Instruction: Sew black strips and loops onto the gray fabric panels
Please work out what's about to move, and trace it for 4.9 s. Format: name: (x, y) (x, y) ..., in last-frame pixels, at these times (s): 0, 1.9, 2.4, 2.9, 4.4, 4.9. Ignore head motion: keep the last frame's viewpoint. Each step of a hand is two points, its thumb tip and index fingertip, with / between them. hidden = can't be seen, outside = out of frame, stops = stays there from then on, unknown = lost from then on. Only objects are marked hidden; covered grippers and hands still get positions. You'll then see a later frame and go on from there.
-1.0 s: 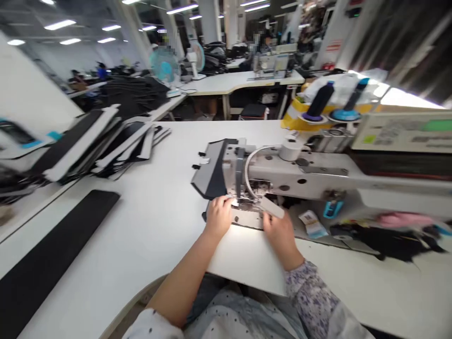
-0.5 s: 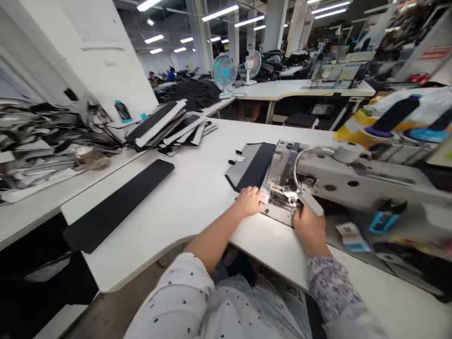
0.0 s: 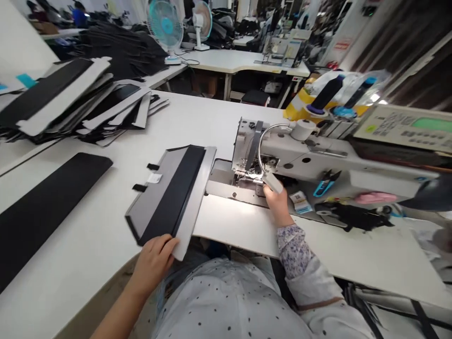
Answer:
stool with blue honeycomb cushion: hidden hidden hidden outside (120, 295) (120, 295)
right hand: (265, 186)/(264, 181) (252, 216)/(251, 206) (261, 232)/(257, 223) outside outside outside

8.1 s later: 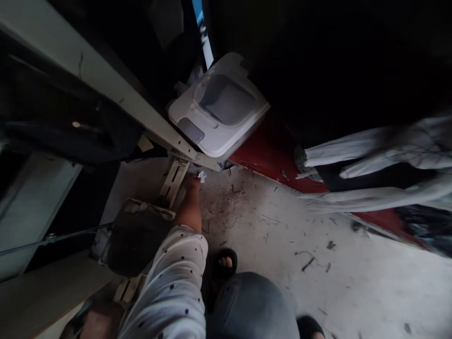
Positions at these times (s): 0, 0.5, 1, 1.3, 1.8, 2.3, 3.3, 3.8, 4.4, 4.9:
small white label: (201, 176) (305, 318) hidden hidden hidden hidden hidden hidden hidden hidden
small white label: (203, 175) (312, 321) hidden hidden hidden hidden hidden hidden hidden hidden
left hand: (203, 176)/(200, 177) (290, 307)/(295, 295) unknown

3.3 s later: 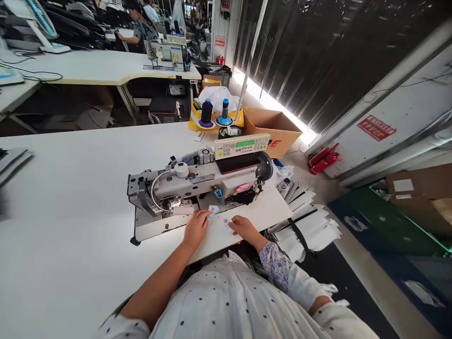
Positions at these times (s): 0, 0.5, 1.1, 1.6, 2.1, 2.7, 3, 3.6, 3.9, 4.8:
stack of blue and white labels: (213, 211) (225, 228) (226, 222) (225, 229) (226, 218) (226, 213) (225, 216) (229, 223) (233, 223) (233, 220)
left hand: (205, 218)/(211, 212) (215, 234)/(227, 229) (224, 219)/(220, 223) (221, 229)/(220, 231) (224, 223)/(223, 223) (218, 222)/(219, 221) (219, 223)/(218, 223) (224, 227)/(222, 224) (226, 228)/(227, 219) (231, 224)/(231, 217)
right hand: (226, 222)/(232, 225) (234, 225)/(236, 226) (229, 226)/(228, 229) (227, 234)/(226, 231) (229, 220)/(229, 221) (233, 215)/(235, 217) (239, 214)/(240, 215) (231, 226)/(231, 225) (234, 227)/(230, 224) (247, 213)/(243, 206)

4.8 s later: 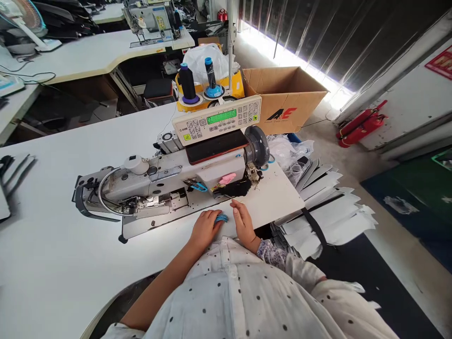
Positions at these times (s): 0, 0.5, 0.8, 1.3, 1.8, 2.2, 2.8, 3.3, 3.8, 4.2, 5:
stack of blue and white labels: (221, 218) (221, 220) (221, 221) (210, 220) (199, 202) (208, 214) (205, 207) (205, 216) (207, 211) (232, 182) (202, 124)
left hand: (220, 221)/(221, 213) (222, 220)/(224, 215) (223, 220)/(226, 216) (213, 221)/(218, 216) (198, 199)/(206, 202) (214, 218)/(213, 220) (209, 209)/(209, 207) (201, 215)/(206, 215) (211, 216)/(213, 213) (238, 183)/(237, 181) unknown
right hand: (236, 210)/(232, 202) (245, 202)/(236, 208) (236, 202)/(232, 211) (229, 210)/(229, 210) (210, 222)/(214, 221) (216, 214)/(215, 215) (214, 204)/(212, 203) (214, 214)/(213, 212) (221, 210)/(219, 208) (246, 176)/(241, 173) (201, 119)/(199, 121)

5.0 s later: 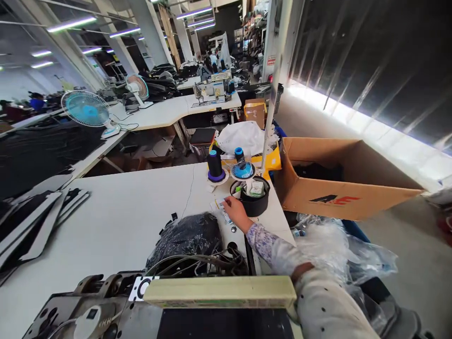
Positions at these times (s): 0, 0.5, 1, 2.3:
stack of blue and white labels: (225, 209) (243, 229) outside hidden
right hand: (225, 203)/(224, 203) (238, 232)/(235, 214) outside unknown

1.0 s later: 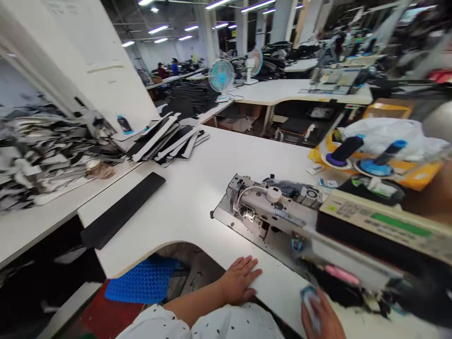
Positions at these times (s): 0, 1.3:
left hand: (254, 294)/(261, 270) outside

